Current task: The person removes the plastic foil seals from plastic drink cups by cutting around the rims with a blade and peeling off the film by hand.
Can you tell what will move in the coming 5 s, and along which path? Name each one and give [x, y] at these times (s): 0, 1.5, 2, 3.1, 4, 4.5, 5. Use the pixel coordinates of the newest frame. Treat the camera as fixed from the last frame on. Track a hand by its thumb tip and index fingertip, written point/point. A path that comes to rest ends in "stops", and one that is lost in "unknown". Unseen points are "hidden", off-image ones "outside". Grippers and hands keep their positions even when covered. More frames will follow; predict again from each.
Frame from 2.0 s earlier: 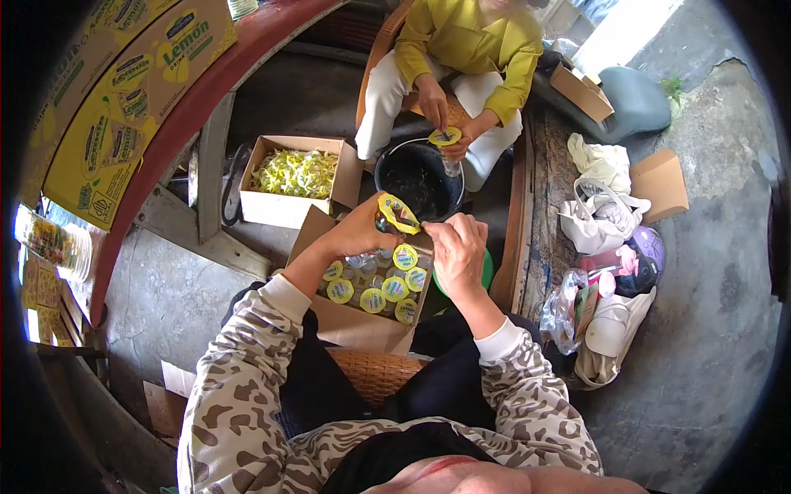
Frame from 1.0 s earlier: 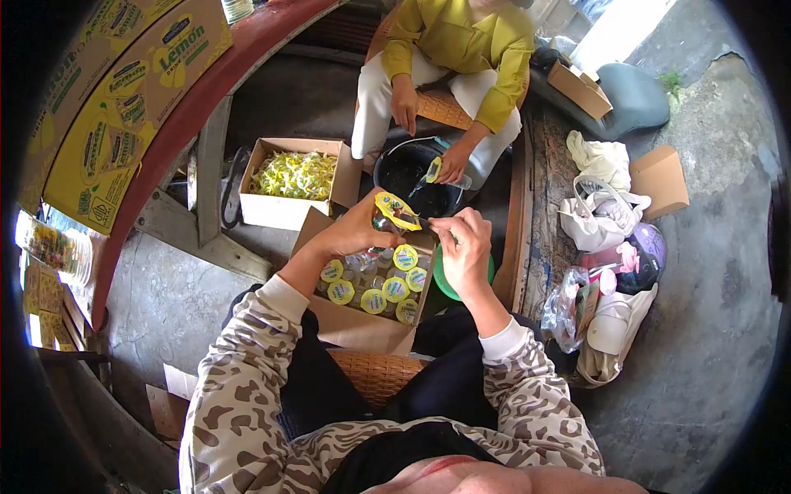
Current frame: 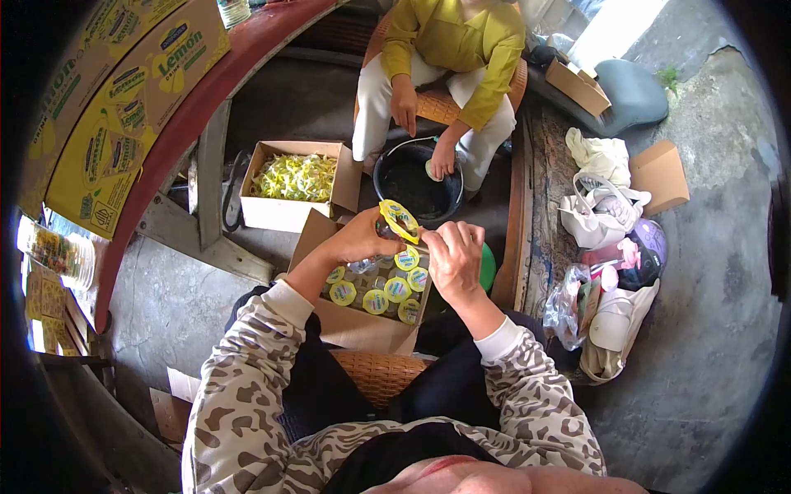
left hand: [404, 250]/[407, 228] [404, 247]/[404, 232] [400, 233]/[401, 212] [400, 241]/[402, 217] [402, 244]/[402, 232] [403, 241]/[403, 213] [400, 245]/[405, 227]

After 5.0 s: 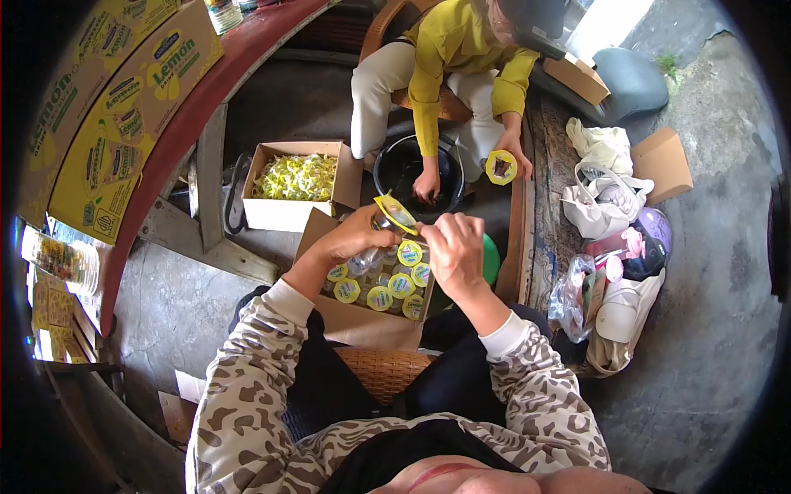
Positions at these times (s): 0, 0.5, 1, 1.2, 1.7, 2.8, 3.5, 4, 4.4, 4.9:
small metal cutter blade: [417, 225] [420, 214] [418, 214] [418, 221] [419, 215] [420, 216] [418, 221] [428, 212] [415, 219] [427, 215]
yellow printed foil seal: [398, 212] [403, 206] [409, 196] [406, 203] [403, 201] [402, 209] [401, 209] [415, 197] [398, 204] [411, 199]
left hand: [398, 240]/[403, 222] [404, 233]/[399, 203] [403, 234]/[403, 215] [403, 237]/[403, 220] [406, 226]/[403, 199] [407, 235]/[406, 207] [396, 241]/[403, 224] [408, 235]/[403, 212] [396, 242]/[402, 223] [407, 240]/[407, 211]
right hand: [428, 236]/[423, 232] [438, 225]/[435, 220] [435, 226]/[432, 221] [430, 231]/[427, 226] [436, 224]/[429, 218] [435, 225]/[430, 219] [430, 234]/[426, 227] [441, 221]/[440, 219] [428, 231]/[425, 227] [439, 225]/[436, 222]

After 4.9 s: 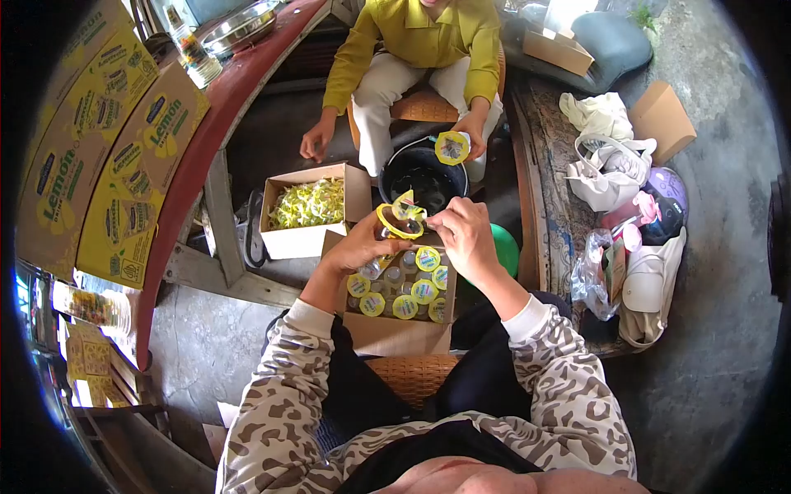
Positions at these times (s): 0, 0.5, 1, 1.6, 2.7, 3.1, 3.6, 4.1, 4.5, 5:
clear plastic drink cup with yellow rim: [397, 227] [390, 234] [400, 233] [404, 239] [381, 206] [369, 194] [343, 183] [369, 206] [399, 213] [397, 215]
small metal cutter blade: [424, 219] [415, 223] [420, 217] [420, 221] [439, 237] [435, 229] [430, 219] [425, 208] [431, 194] [425, 194]
yellow printed foil seal: [407, 206] [427, 208] [421, 202] [417, 207] [428, 230] [351, 223] hidden hidden hidden hidden
left hand: [408, 246]/[407, 218] [397, 248]/[407, 228] [407, 258]/[411, 225] [403, 268]/[415, 234] [405, 227]/[385, 192] [383, 212]/[357, 182] [361, 198]/[334, 172] [395, 219]/[364, 186] [411, 235]/[391, 196] [418, 236]/[394, 200]
right hand: [438, 226]/[434, 224] [430, 230]/[428, 228] [430, 225]/[431, 216] [429, 229]/[429, 219] [442, 237]/[437, 236] [364, 219]/[359, 207] [349, 217]/[348, 199] [432, 217]/[435, 209] [440, 203]/[442, 198] [437, 206]/[439, 198]

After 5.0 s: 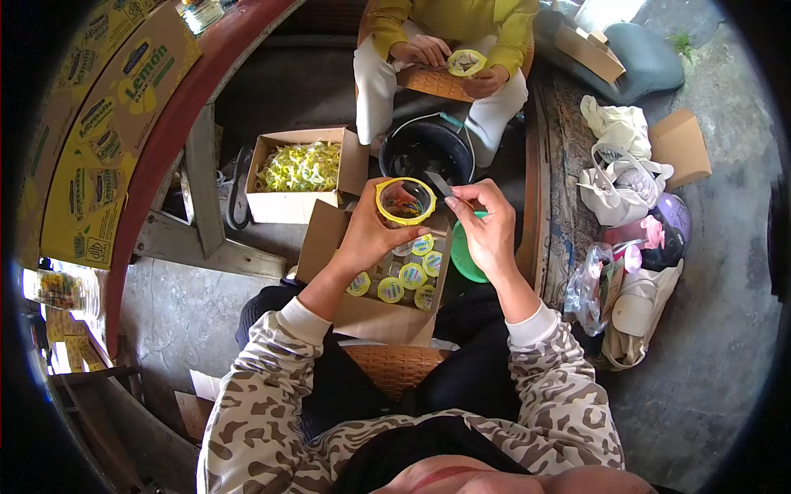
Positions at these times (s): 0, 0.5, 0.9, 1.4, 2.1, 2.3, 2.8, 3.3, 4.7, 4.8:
clear plastic drink cup with yellow rim: [404, 204] [384, 198] [402, 199] [396, 203] [383, 192] [387, 191] [391, 226] [389, 197] [427, 159] [423, 165]
small metal cutter blade: [440, 185] [422, 207] [437, 203] [431, 204] [421, 203] [426, 198] [424, 208] [442, 189] [476, 172] [475, 172]
left hand: [425, 232]/[402, 184] [412, 215]/[384, 183] [418, 226]/[398, 177] [420, 222]/[387, 173] [409, 209]/[369, 166] [405, 205]/[372, 166] [407, 211]/[413, 211] [413, 220]/[389, 164] [424, 150]/[424, 154] [422, 158]/[417, 154]
right hand: [451, 200]/[456, 192] [432, 218]/[431, 209] [441, 209]/[439, 202] [436, 211]/[435, 205] [434, 220]/[433, 215] [443, 211]/[440, 204] [454, 213]/[443, 208] [457, 198]/[457, 194] [488, 185]/[491, 181] [487, 186]/[490, 181]

